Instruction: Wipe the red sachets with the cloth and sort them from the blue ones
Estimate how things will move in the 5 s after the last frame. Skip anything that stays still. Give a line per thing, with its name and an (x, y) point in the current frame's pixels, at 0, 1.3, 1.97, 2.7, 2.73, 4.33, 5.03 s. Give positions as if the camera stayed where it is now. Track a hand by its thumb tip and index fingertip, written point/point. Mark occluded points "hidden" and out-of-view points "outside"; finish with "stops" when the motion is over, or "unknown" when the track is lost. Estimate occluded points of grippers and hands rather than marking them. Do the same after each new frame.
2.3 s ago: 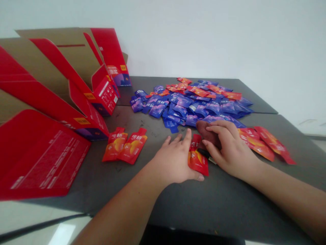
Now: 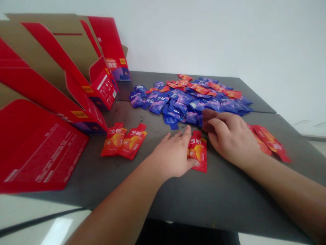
dark brown cloth: (209, 120) (213, 138) (199, 150) (200, 161) (199, 160) (210, 132) (202, 149)
red sachet: (198, 152) (197, 154) (197, 161) (196, 144) (196, 144) hidden (199, 157)
left hand: (198, 162)/(190, 126) (199, 174)/(191, 128) stops
right hand: (210, 132)/(206, 126) (205, 143)/(210, 130) (201, 157)/(193, 151) (205, 166)/(194, 165) (205, 164)/(194, 162) (209, 138)/(206, 128) (204, 152)/(197, 149)

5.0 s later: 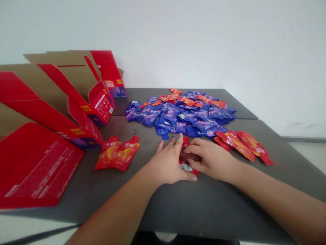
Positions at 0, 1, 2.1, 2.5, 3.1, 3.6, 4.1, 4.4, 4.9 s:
dark brown cloth: (190, 157) (186, 155) (190, 164) (191, 146) (189, 164) (190, 148) (192, 141) (191, 165) (189, 147)
red sachet: (187, 165) (187, 165) (186, 149) (188, 161) (187, 148) (188, 161) (187, 159) (186, 147) (187, 160)
left hand: (197, 180)/(183, 133) (195, 174)/(176, 138) (193, 180)/(182, 134) (193, 180)/(181, 134) (193, 178)/(185, 139) (195, 178)/(181, 134) (195, 179)/(181, 140) stops
right hand: (191, 159)/(185, 157) (188, 160)/(181, 154) (194, 171)/(185, 169) (191, 150)/(186, 144) (193, 168)/(183, 165) (189, 151)/(183, 146) (192, 148)/(186, 137) (193, 174)/(182, 165) (189, 152)/(182, 146)

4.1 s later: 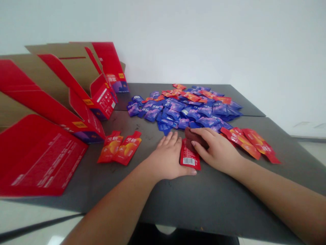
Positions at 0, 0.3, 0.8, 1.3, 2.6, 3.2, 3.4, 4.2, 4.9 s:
dark brown cloth: (196, 137) (193, 162) (192, 144) (196, 141) (189, 152) (198, 132) (200, 131) (198, 133) hidden
red sachet: (190, 155) (188, 143) (189, 156) (190, 154) (192, 160) (188, 146) (191, 155) (124, 141) (122, 146)
left hand: (197, 175)/(183, 136) (197, 174)/(183, 138) (197, 173)/(182, 136) (196, 162)/(180, 135) (197, 165)/(182, 136) (196, 163)/(192, 152) (183, 161)/(184, 155) (129, 140)/(124, 132) (211, 139)/(208, 121)
right hand: (195, 144)/(189, 133) (196, 170)/(184, 161) (192, 148)/(185, 142) (195, 147)/(186, 137) (190, 158)/(180, 149) (194, 136)/(192, 127) (195, 137)/(194, 127) (194, 138)/(193, 129) (192, 160)/(185, 147)

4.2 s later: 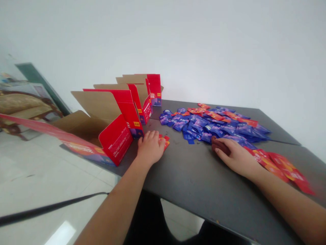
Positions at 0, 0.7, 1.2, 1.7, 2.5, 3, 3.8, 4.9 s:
dark brown cloth: (220, 146) hidden hidden hidden (214, 155) stops
red sachet: (159, 140) (157, 143) (157, 143) (157, 143) (157, 143) (161, 139) (166, 140) (166, 140)
red sachet: (273, 167) (273, 167) (277, 169) (255, 150) (191, 181) (191, 181) (194, 182) (207, 173)
left hand: (162, 140)/(158, 134) (231, 149)/(228, 136) (266, 165)/(266, 165) (251, 149)/(258, 149) (176, 159)/(179, 150) (162, 145)/(161, 139) (201, 187)/(183, 156) (214, 196)/(203, 149)
right hand: (215, 149)/(214, 142) (212, 166)/(206, 155) unknown

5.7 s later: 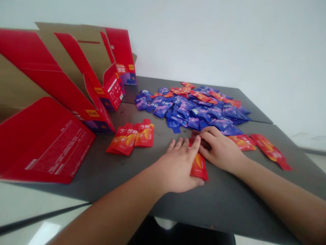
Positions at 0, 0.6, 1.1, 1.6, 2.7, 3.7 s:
dark brown cloth: (202, 141) (218, 133) (197, 161) (198, 140) (202, 138) (213, 155)
red sachet: (199, 165) (196, 136) (193, 144) (195, 156) (195, 155) (195, 158)
left hand: (206, 186)/(199, 137) (190, 153)/(198, 136) (200, 178)/(190, 129) (201, 178)/(191, 132) (198, 163)/(192, 135) (203, 174)/(197, 136)
right hand: (199, 145)/(196, 140) (215, 133)/(221, 125) (199, 166)/(192, 160) (199, 142)/(196, 140) (201, 140)/(199, 134) (192, 121)/(188, 108)

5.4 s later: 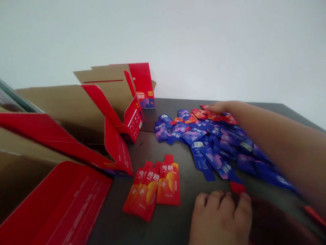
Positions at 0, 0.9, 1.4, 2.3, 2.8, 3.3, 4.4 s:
dark brown cloth: (278, 223) (235, 209) (240, 180) (232, 186) (241, 218) (232, 189) (245, 174)
red sachet: (238, 192) (245, 232) (251, 229) (253, 237) (246, 213) (251, 235) (257, 219)
left hand: (254, 233)/(246, 195) outside/(235, 182) outside/(232, 179) outside/(233, 179) outside/(234, 180) outside/(225, 178) outside/(254, 218)
right hand: (206, 107)/(208, 107) (246, 233)/(236, 224) (256, 204)/(248, 194) (256, 221)/(238, 209) outside (247, 213)/(238, 206) (260, 198)/(251, 188)

